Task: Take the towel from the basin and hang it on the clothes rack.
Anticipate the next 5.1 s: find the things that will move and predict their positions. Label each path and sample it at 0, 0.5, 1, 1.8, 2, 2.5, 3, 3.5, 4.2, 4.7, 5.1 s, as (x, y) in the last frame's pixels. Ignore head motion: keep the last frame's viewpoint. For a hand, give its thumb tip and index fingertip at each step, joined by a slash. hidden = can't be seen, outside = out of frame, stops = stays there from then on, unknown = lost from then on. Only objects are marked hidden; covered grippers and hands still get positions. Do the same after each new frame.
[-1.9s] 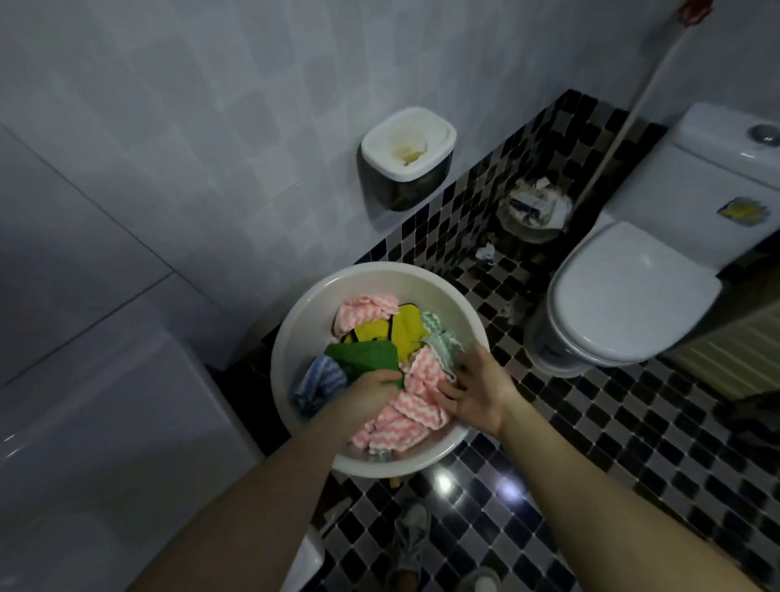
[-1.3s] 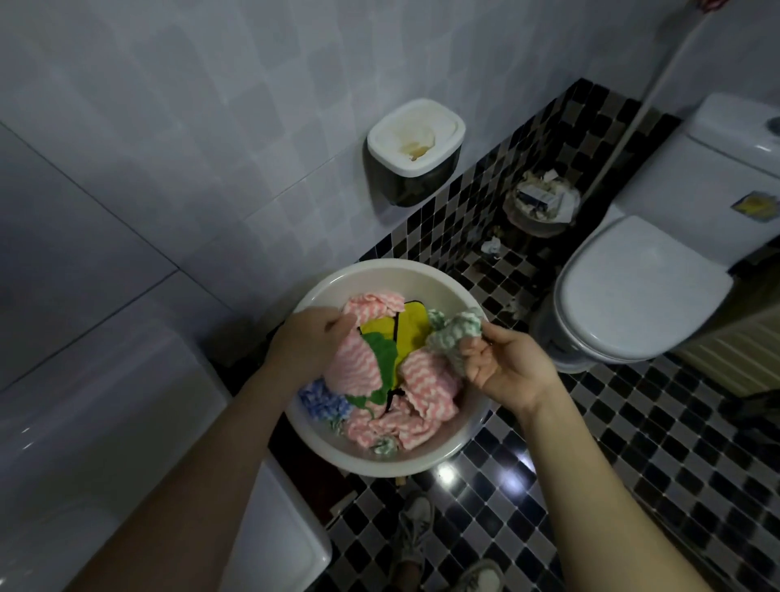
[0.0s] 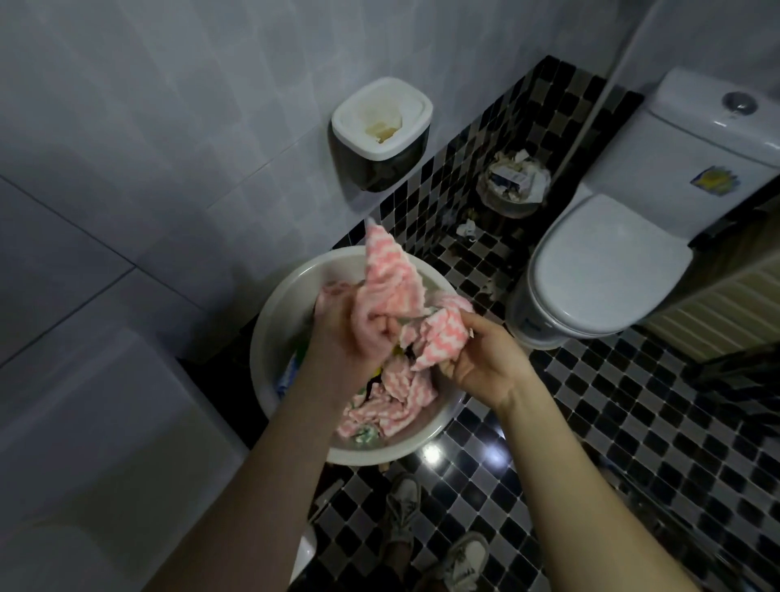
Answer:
pink and white striped towel: hidden (446, 319) (593, 308) outside hidden hidden outside outside outside outside outside
pink and white striped towel: (441, 333) hidden hidden hidden outside outside outside outside outside outside hidden
right hand: (448, 313)/(431, 307) (456, 295)/(436, 286) (605, 281)/(553, 271) outside outside outside unknown

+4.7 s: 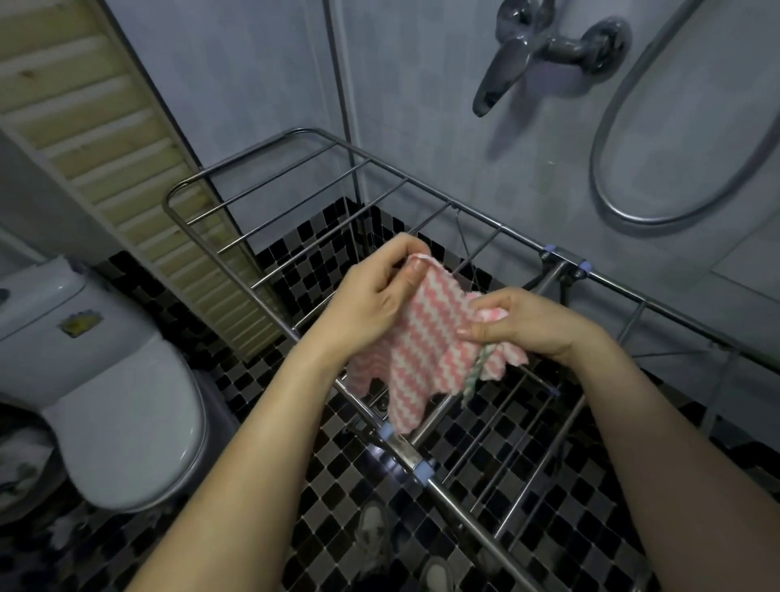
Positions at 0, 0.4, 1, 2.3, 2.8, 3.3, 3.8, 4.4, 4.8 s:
pink and white striped towel: (420, 339) (421, 330) (372, 348) (380, 332) (385, 328) (404, 349) stops
pink and white striped towel: (500, 342) (488, 241) (419, 271) (428, 292) (466, 297) (477, 352) (505, 389) (517, 417) (510, 413)
green and white striped towel: (477, 370) (444, 335) (407, 296) hidden (433, 305) (446, 339) (455, 400) (388, 364) (441, 451)
left hand: (426, 259)/(432, 269) (390, 305)/(399, 308) (323, 343)/(321, 310) (363, 358)/(360, 351) (363, 337)/(364, 330) (454, 333)/(461, 321) (466, 358)/(473, 362) (425, 354)/(421, 333) (491, 400)/(488, 406)
right hand: (455, 338)/(448, 331) (474, 269)/(468, 271) (413, 252)/(412, 255) (412, 304)/(415, 301) (461, 274)/(454, 277) (468, 339)/(455, 306) (501, 355)/(484, 353) (502, 398)/(492, 402) (512, 400)/(502, 389)

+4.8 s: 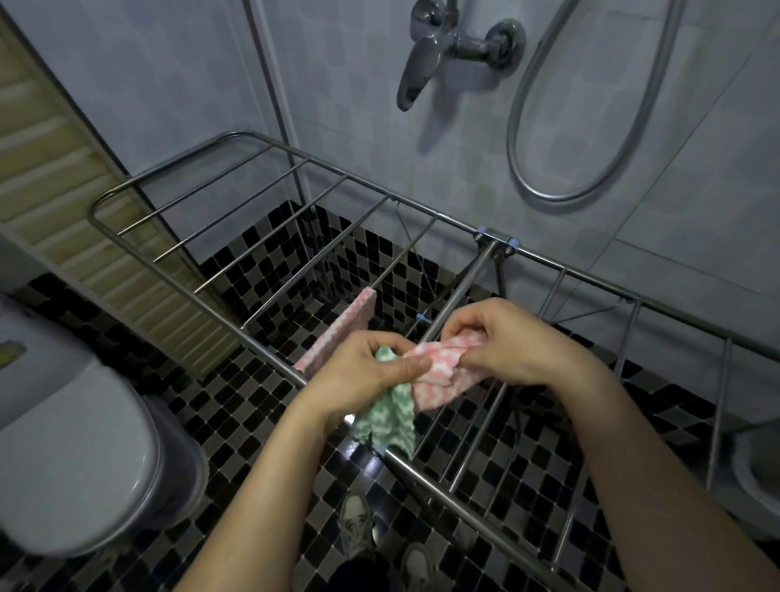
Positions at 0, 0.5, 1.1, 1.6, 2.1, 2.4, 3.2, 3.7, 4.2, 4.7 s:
pink and white striped towel: (446, 369) (441, 350) (447, 352) (428, 367) (414, 375) (403, 357) (385, 379) stops
green and white striped towel: (389, 413) (379, 341) (377, 413) (356, 435) hidden hidden (370, 364) (344, 316) (339, 302) (319, 311)
left hand: (429, 359)/(428, 366) (412, 329)/(409, 325) (424, 364)/(418, 366) (377, 371)/(367, 375) (357, 367)/(357, 355) (386, 400)/(379, 392) (332, 326)/(347, 326) (270, 305)/(270, 299) (255, 278)/(255, 274) (229, 280)/(227, 281)
right hand: (450, 360)/(440, 350) (467, 360)/(459, 340) (482, 320)/(470, 319) (452, 302)/(443, 289) (433, 308)/(435, 296) (437, 321)/(435, 313) (386, 339)/(364, 348) (337, 311)/(331, 290) (323, 245)/(321, 239) (279, 237)/(280, 220)

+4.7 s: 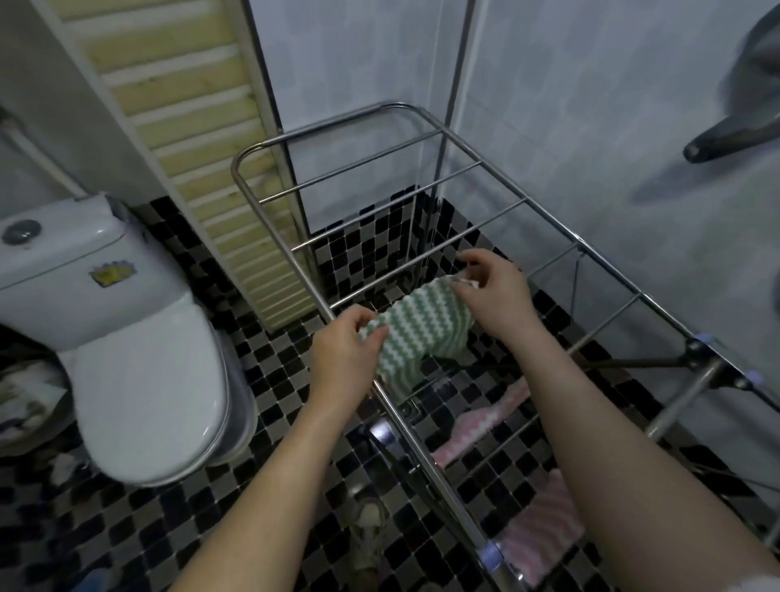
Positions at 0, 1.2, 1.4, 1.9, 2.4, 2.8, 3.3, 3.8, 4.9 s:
green and white striped towel: (420, 327) (419, 355) (422, 361) (430, 353) stops
left hand: (384, 321)/(380, 319) (396, 362)/(394, 357) (384, 366)/(388, 368) (289, 450)/(303, 428) outside outside outside outside outside
right hand: (452, 279)/(456, 254) (449, 329)/(442, 327) (464, 328)/(449, 332) (365, 371)/(349, 377) outside outside outside outside outside

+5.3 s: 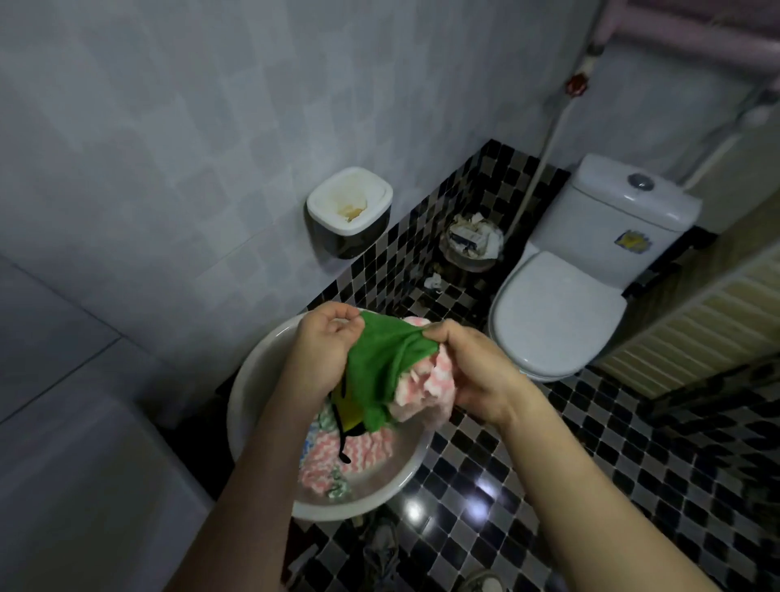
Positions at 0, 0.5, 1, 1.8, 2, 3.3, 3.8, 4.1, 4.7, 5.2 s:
solid green cloth: (381, 360) (502, 321) (729, 440) outside outside outside outside outside outside outside
pink and white striped towel: (425, 385) (522, 380) outside outside outside outside outside outside outside outside
left hand: (359, 319)/(363, 318) (476, 345)/(489, 332) outside outside outside outside outside outside outside outside
right hand: (417, 339)/(402, 342) (541, 310)/(490, 313) outside outside outside outside outside outside outside outside

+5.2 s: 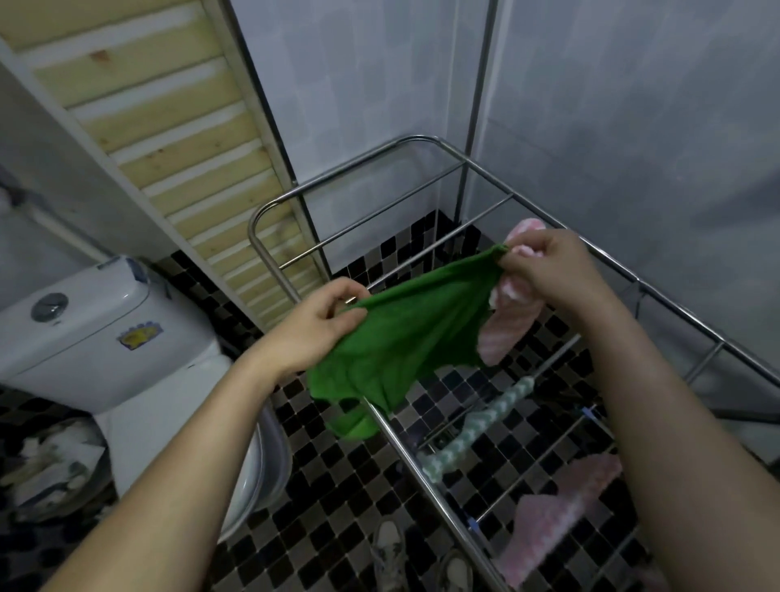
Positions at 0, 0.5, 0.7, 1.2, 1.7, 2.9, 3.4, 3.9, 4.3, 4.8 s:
solid green cloth: (408, 336) (408, 350) (432, 351) (433, 351) (437, 346) (446, 334) (447, 345) (454, 357) (553, 343) (553, 343)
pink and white striped towel: (513, 299) (494, 291) (518, 318) (501, 327) (510, 326) (524, 318) (527, 323) (535, 314) (494, 392) (521, 437)
left hand: (364, 313)/(371, 308) (371, 305)/(360, 281) (394, 354)/(374, 353) (376, 368)/(375, 355) (386, 354)/(380, 360) (380, 375)/(365, 373) (374, 371)/(366, 372) (384, 363)/(386, 348) (492, 366)/(475, 325) (436, 352)/(456, 362)
right hand: (500, 257)/(493, 256) (480, 266)/(480, 272) (511, 283)/(496, 288) (486, 280)/(492, 291) (493, 283)/(503, 291) (516, 272)/(520, 275) (515, 288)/(516, 290) (534, 268)/(528, 270) (520, 316)/(484, 321) (503, 378)/(495, 384)

